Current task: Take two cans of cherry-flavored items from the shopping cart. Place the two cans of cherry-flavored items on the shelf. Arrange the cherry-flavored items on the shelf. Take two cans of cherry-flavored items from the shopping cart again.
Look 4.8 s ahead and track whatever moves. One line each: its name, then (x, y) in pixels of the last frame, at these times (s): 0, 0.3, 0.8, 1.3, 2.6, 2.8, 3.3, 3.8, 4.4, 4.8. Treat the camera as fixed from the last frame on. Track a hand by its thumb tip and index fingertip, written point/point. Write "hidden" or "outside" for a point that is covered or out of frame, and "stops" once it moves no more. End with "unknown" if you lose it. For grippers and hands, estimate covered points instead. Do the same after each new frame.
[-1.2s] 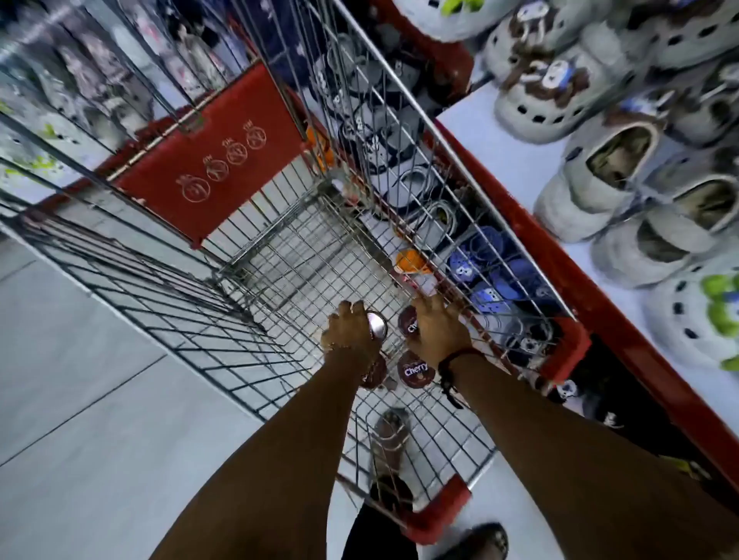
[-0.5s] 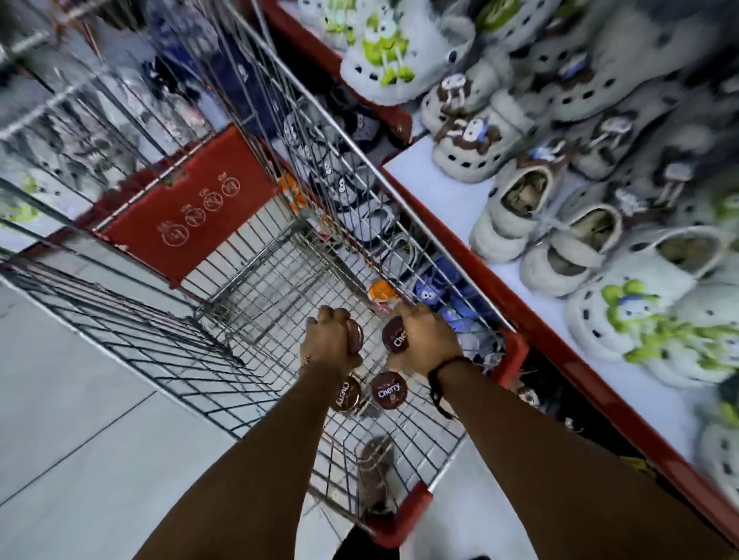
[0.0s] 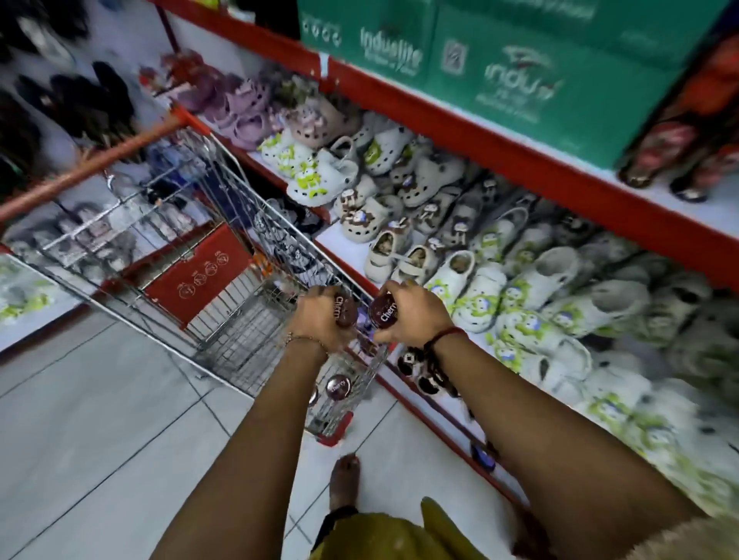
round dark red Cherry polish tin: (342, 308) (437, 280) outside outside outside stops
round dark red Cherry polish tin: (385, 309) (499, 292) outside outside outside stops
round dark red Cherry polish tin: (311, 395) (311, 395) (311, 395) (311, 395) (311, 395) (311, 395) (311, 395) (312, 381) (314, 364) (340, 327)
round dark red Cherry polish tin: (338, 387) (338, 387) (338, 387) (338, 387) (338, 387) (338, 387) (338, 387) (334, 388) (338, 363) (375, 321)
left hand: (358, 333)/(336, 290) (458, 319)/(445, 269) outside outside (536, 104)/(513, 7) (385, 162)/(353, 94) (300, 318)/(284, 288) (306, 384)/(301, 371) (320, 375)/(306, 349) (352, 349)/(334, 314)
right hand: (370, 340)/(385, 300) (480, 330)/(500, 269) outside outside (609, 89)/outside (429, 151)/(460, 88) (318, 315)/(319, 283) (336, 383)/(333, 362) (340, 374)/(336, 337) (372, 349)/(375, 307)

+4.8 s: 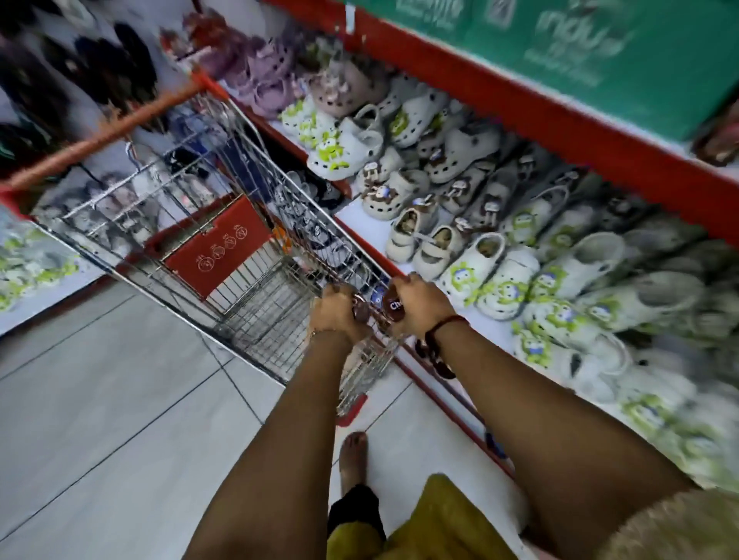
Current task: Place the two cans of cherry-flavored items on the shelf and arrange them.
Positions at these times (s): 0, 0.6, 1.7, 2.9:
round dark red Cherry polish tin: (358, 308) (711, 232) outside outside
round dark red Cherry polish tin: (395, 304) outside outside outside
left hand: (369, 332)/(352, 294) (664, 279)/(655, 202) outside outside
right hand: (390, 333)/(395, 289) (732, 317)/outside outside outside

